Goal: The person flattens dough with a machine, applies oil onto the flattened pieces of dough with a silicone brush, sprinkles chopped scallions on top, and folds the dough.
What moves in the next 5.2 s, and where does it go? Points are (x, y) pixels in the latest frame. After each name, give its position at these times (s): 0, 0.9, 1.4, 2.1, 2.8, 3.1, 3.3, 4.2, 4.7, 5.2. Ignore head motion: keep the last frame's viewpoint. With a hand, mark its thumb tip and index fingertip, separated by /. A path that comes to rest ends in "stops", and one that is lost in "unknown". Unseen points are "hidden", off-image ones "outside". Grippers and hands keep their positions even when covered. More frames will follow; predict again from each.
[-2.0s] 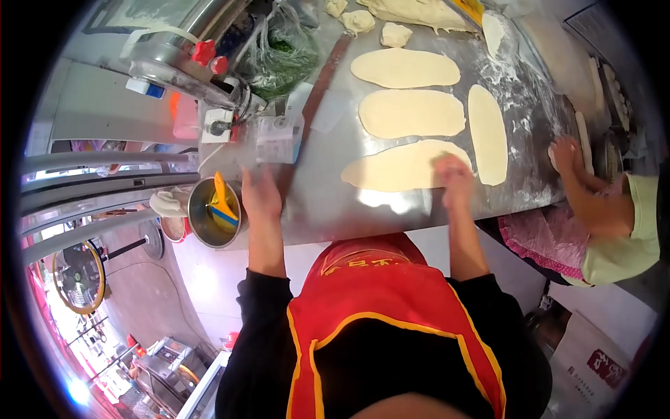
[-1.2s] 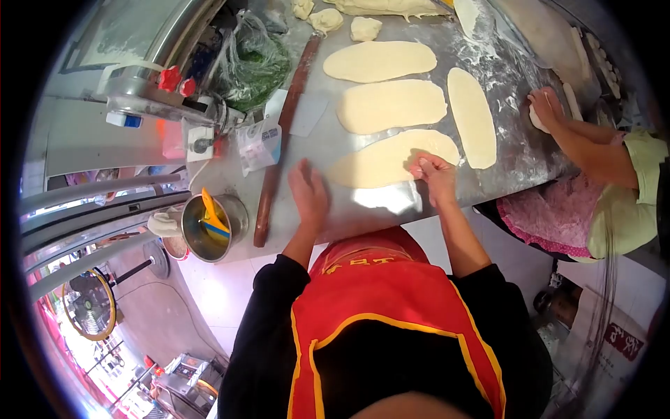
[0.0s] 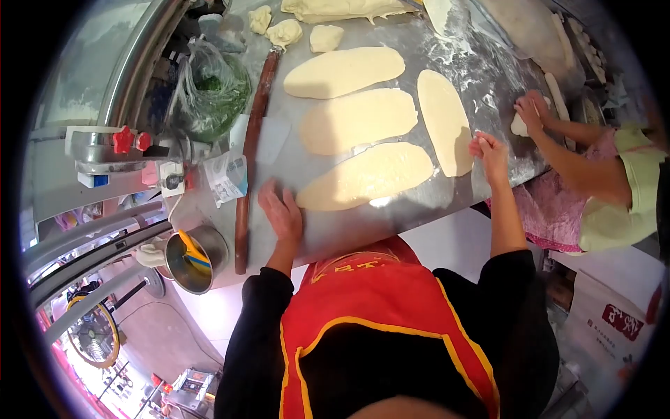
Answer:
handful of chopped scallions: hidden hidden hidden hidden hidden (276, 62) (316, 68) (334, 116) (324, 185) (356, 173)
left hand: (287, 192)/(275, 181) (282, 194)/(269, 184) (280, 195)/(265, 186) (281, 192)/(260, 183) (283, 191)/(263, 183) (285, 191)/(266, 181) stops
right hand: (479, 136)/(474, 132) (362, 181)/(356, 168) (342, 107)/(345, 97) (210, 98)/(202, 92) (198, 80)/(204, 78) (273, 64)/(280, 59) (316, 72)/(320, 63) (335, 125)/(337, 109) (327, 188)/(330, 182) (353, 156)/(351, 160)

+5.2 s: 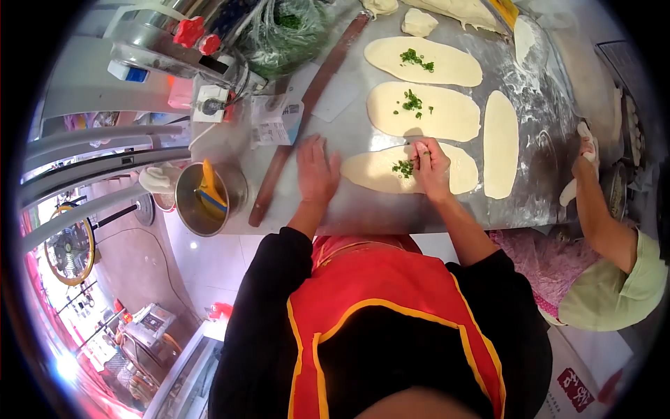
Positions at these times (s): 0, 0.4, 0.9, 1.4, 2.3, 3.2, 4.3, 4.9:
flattened dough piece: (403, 171) (403, 171) (403, 171) (403, 171) (410, 165) (407, 165) (430, 169) (432, 167)
handful of chopped scallions: (415, 161) (439, 157) (506, 130) stops
left hand: (336, 154)/(324, 140) (336, 154)/(325, 139) (337, 152)/(328, 139) (336, 154)/(327, 139) (349, 178)/(344, 164) (352, 168)/(347, 168) (392, 183)/(398, 165) (403, 169)/(395, 175)
right hand: (418, 144)/(414, 147) (447, 138)/(438, 140) (506, 131)/(506, 126) (487, 155)/(483, 150) (419, 201)/(435, 174) (484, 157)/(484, 151) (462, 197)/(463, 196) (394, 193)/(412, 166)

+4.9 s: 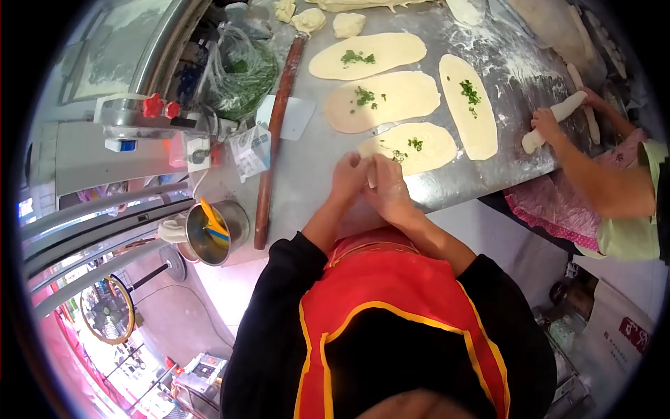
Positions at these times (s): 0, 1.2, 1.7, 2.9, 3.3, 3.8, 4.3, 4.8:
flattened dough piece: (406, 150) (422, 142) (432, 142) (439, 27) stops
left hand: (369, 159)/(365, 167) (386, 154)/(387, 155) (417, 137)/(413, 136) (338, 74)/(326, 69) (329, 115)/(321, 118) (333, 110)/(327, 111) (334, 110)/(329, 111) (335, 109)/(330, 107)
right hand: (367, 183)/(374, 153) (398, 174)/(405, 145) (448, 147)/(453, 132) (448, 32)/(448, 22) (359, 124)/(355, 95) (370, 124)/(369, 96) (375, 135)/(375, 127) (405, 99)/(400, 89)

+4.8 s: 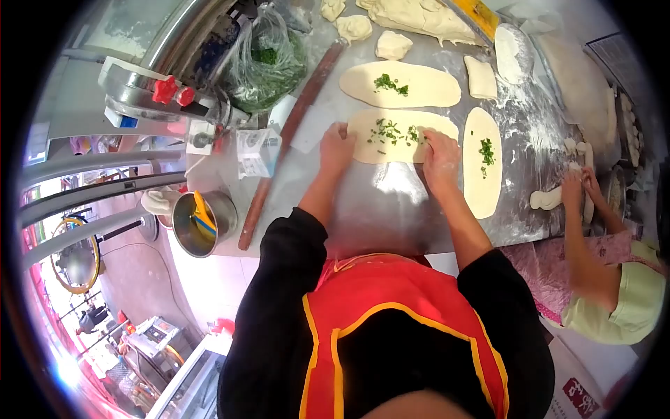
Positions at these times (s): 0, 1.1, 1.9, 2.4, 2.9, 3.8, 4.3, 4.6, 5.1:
flattened dough piece: (402, 137) (420, 137) (434, 137) stops
flattened dough piece: (400, 85) (400, 85) (400, 85) (400, 85) (400, 85) (401, 87) (402, 87) (405, 87) (418, 85)
left hand: (355, 134)/(350, 129) (387, 132)/(376, 132) (431, 140)/(435, 127) (434, 141)/(444, 127) (392, 111)/(392, 98) (350, 80)/(343, 80) (349, 83)/(347, 80) (353, 81)/(350, 77) (397, 76)/(394, 73)
right hand: (427, 148)/(426, 136) (407, 143)/(407, 125) (458, 138)/(462, 131) (445, 137)/(445, 132) (440, 141)/(446, 123) (413, 112)/(417, 86) (393, 95)/(400, 72) (397, 118)/(400, 94) (419, 116)/(422, 93)

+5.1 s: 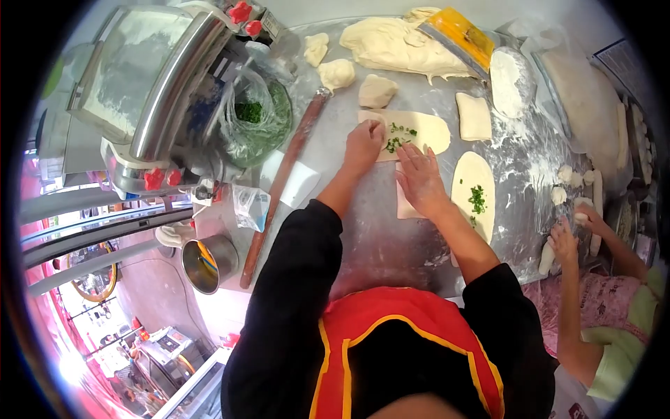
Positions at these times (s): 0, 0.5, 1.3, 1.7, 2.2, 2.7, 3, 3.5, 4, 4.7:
flattened dough piece: (473, 204) (473, 204) (473, 204) (473, 204) (473, 204) (466, 207) (469, 207) (465, 207) (460, 209) (464, 220)
handful of chopped scallions: (477, 199) (477, 199) (477, 199) (477, 199) (477, 199) (477, 199) (477, 199) (484, 214) (500, 232) (500, 232)
left hand: (378, 129)/(376, 124) (364, 135)/(355, 121) (392, 129)/(388, 122) (412, 136)/(407, 121) (402, 129)/(409, 114) (441, 186)/(457, 176) (451, 224)/(465, 215) (458, 243)/(469, 228) (463, 162)/(455, 155) (463, 198)/(468, 187)
right hand: (398, 174)/(401, 149) (379, 159)/(383, 133) (405, 130)/(406, 119) (444, 136)/(452, 123) (415, 138)/(412, 132) (470, 219)/(479, 197) (463, 261)/(474, 239) (483, 243)/(484, 227) (481, 164)/(486, 156) (496, 204)/(497, 190)

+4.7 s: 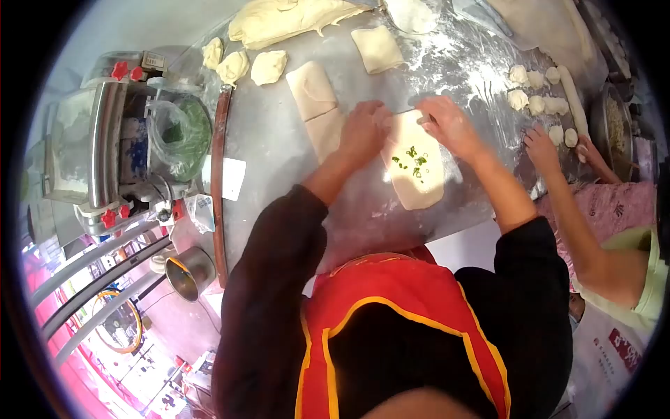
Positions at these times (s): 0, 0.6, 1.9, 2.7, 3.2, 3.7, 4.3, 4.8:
flattened dough piece: (412, 158) (422, 181) (427, 205) (386, 189) (411, 187) (395, 186) (391, 196) (389, 199)
left hand: (386, 133)/(388, 120) (395, 171)/(401, 164) (419, 204)/(413, 185) (372, 182)/(357, 178) (390, 162)/(412, 169) (393, 188)/(394, 158) (392, 173)/(390, 162) (378, 203)/(380, 188)
right hand: (426, 127)/(420, 110) (440, 162)/(430, 151) (435, 206)/(430, 185) (400, 178)/(409, 174) (414, 199)/(420, 187) (387, 189)/(399, 154) (411, 178)/(413, 168) (407, 194)/(409, 182)

